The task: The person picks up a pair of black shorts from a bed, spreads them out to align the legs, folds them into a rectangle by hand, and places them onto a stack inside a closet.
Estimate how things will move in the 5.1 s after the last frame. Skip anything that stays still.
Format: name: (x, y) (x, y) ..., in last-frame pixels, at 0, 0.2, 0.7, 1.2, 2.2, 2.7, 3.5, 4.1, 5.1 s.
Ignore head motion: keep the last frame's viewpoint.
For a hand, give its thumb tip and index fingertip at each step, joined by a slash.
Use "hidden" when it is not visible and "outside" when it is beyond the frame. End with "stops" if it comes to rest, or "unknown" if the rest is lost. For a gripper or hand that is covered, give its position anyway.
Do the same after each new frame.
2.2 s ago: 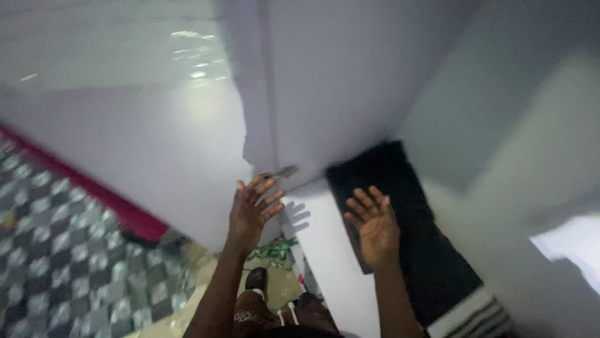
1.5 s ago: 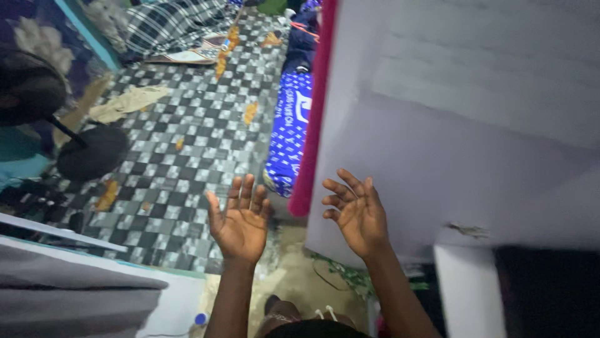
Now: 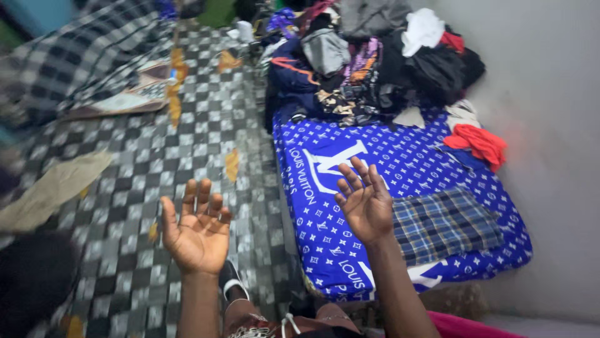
black shorts: hidden hidden hidden hidden (320, 33) (320, 33) (363, 69) (342, 50) (360, 44)
left hand: (161, 202)/(191, 185) (183, 139)/(210, 130) (223, 62)/(245, 60) (263, 13)/(282, 12) outside (319, 1)/(326, 14) (336, 33)/(333, 34) (337, 12)/(339, 8) (366, 7)/(372, 21)
right hand: (377, 168)/(355, 160) (376, 143)/(357, 133) (367, 112)/(354, 102) (393, 64)/(386, 54) (378, 39)/(374, 39) (343, 76)/(345, 79) (366, 56)/(365, 56) (343, 50)/(342, 55) (353, 14)/(357, 18)

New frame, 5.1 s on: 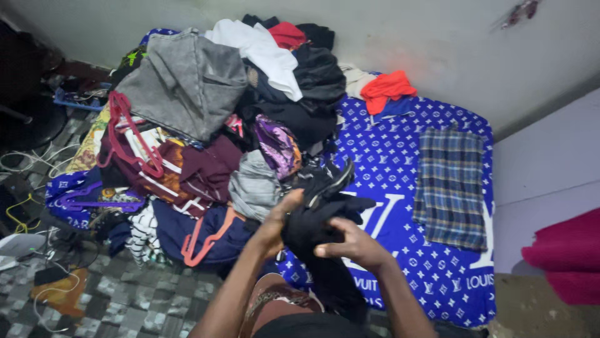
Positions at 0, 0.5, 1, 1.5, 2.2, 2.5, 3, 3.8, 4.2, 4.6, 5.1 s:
black shorts: (319, 225) (386, 256) (417, 261) (422, 284) (443, 316) (458, 299) (386, 296) (397, 328) (398, 312) (424, 312) (451, 288)
left hand: (295, 200)/(307, 194) (377, 259)/(382, 253) (437, 312)/(420, 300) (359, 253)/(372, 243) (318, 185)/(334, 177) outside (393, 268)/(400, 246) (367, 269)/(384, 286) (402, 309)/(418, 281) (422, 309)/(423, 301) outside/(453, 323)
right hand: (320, 252)/(310, 231) (434, 278)/(434, 267) (460, 294)/(442, 272) (540, 328)/(527, 310) outside (468, 326)/(467, 313) outside outside/(413, 312) outside/(414, 329) (454, 334)/(449, 316) (486, 331)/(503, 295)

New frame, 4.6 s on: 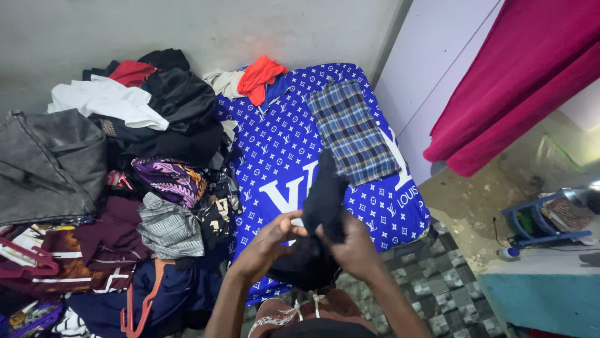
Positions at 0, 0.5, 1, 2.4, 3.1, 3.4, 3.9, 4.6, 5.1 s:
black shorts: (317, 225) (312, 196) (310, 188) (312, 92) (256, 129) (259, 106) (302, 54) (296, 14) (268, 42)
left hand: (286, 222)/(301, 217) (308, 231)/(310, 218) (242, 146)/(247, 137) outside (236, 50)/(235, 35) outside outside outside outside
right hand: (323, 226)/(322, 216) (320, 209)/(334, 179) (410, 143)/(411, 139) outside (266, 120)/(256, 85) (308, 71)/(293, 20) outside outside outside

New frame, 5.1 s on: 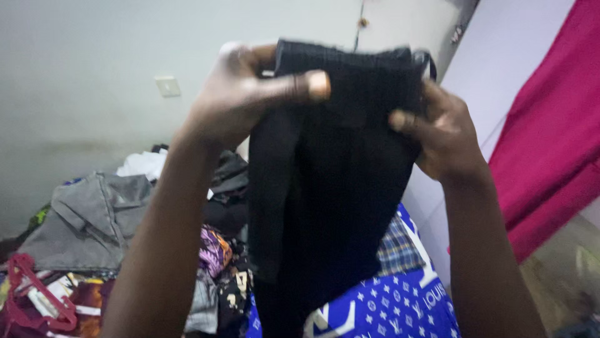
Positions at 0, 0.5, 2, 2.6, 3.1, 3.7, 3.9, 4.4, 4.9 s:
black shorts: (328, 174) (317, 285) (310, 300) (309, 283) (308, 278) (316, 200) (314, 182) (299, 281) (309, 293)
left hand: (303, 87)/(306, 71) (280, 243)/(302, 250) (271, 278)/(279, 282) (272, 251)/(277, 254) (274, 261)/(272, 246) (277, 172)/(277, 158) (272, 188)/(276, 174) outside outside
right hand: (388, 120)/(383, 87) (353, 254)/(338, 254) (361, 252)/(359, 251) (365, 260)/(369, 250) (355, 265)/(357, 243) (357, 169)/(357, 161) (360, 185)/(358, 177) outside/(334, 331) outside

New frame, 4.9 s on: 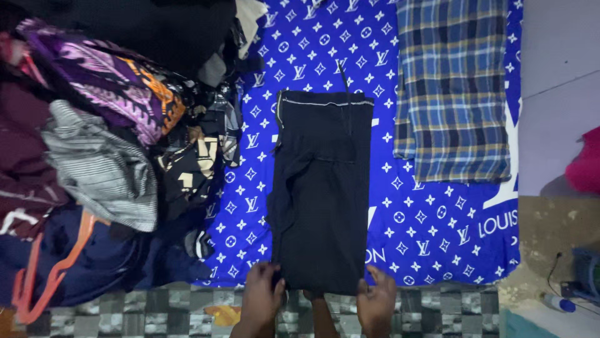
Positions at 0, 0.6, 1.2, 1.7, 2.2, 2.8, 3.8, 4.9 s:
black shorts: (322, 192) (334, 193) (343, 188) (337, 208) outside hidden outside outside
left hand: (281, 282)/(275, 266) (298, 203)/(297, 179) (353, 227)/(354, 219) (295, 241)/(312, 236) outside unknown
right hand: (360, 284)/(368, 270) (330, 196)/(342, 167) (352, 193)/(369, 172) (397, 247)/(393, 240) outside unknown

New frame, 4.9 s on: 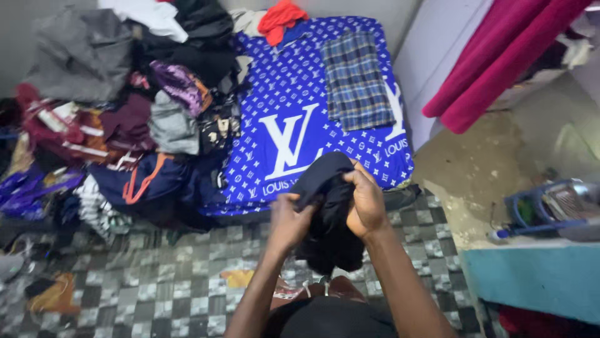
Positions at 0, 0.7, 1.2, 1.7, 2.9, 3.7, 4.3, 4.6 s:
black shorts: (328, 207) (302, 193) (266, 181) (303, 181) (333, 174) (311, 196) (309, 169) (308, 191)
left hand: (318, 196)/(301, 197) (272, 169)/(275, 155) (292, 146)/(291, 145) (287, 131)/(280, 126) (310, 171)/(306, 161) (296, 158)/(300, 149) (297, 147)/(307, 151) (299, 144)/(309, 141)
right hand: (346, 174)/(337, 159) (334, 167)/(332, 159) (293, 164)/(293, 158) (334, 162)/(328, 144) (369, 158)/(375, 132) (325, 201)/(330, 195) (324, 128)/(320, 129) (315, 135)/(310, 131)

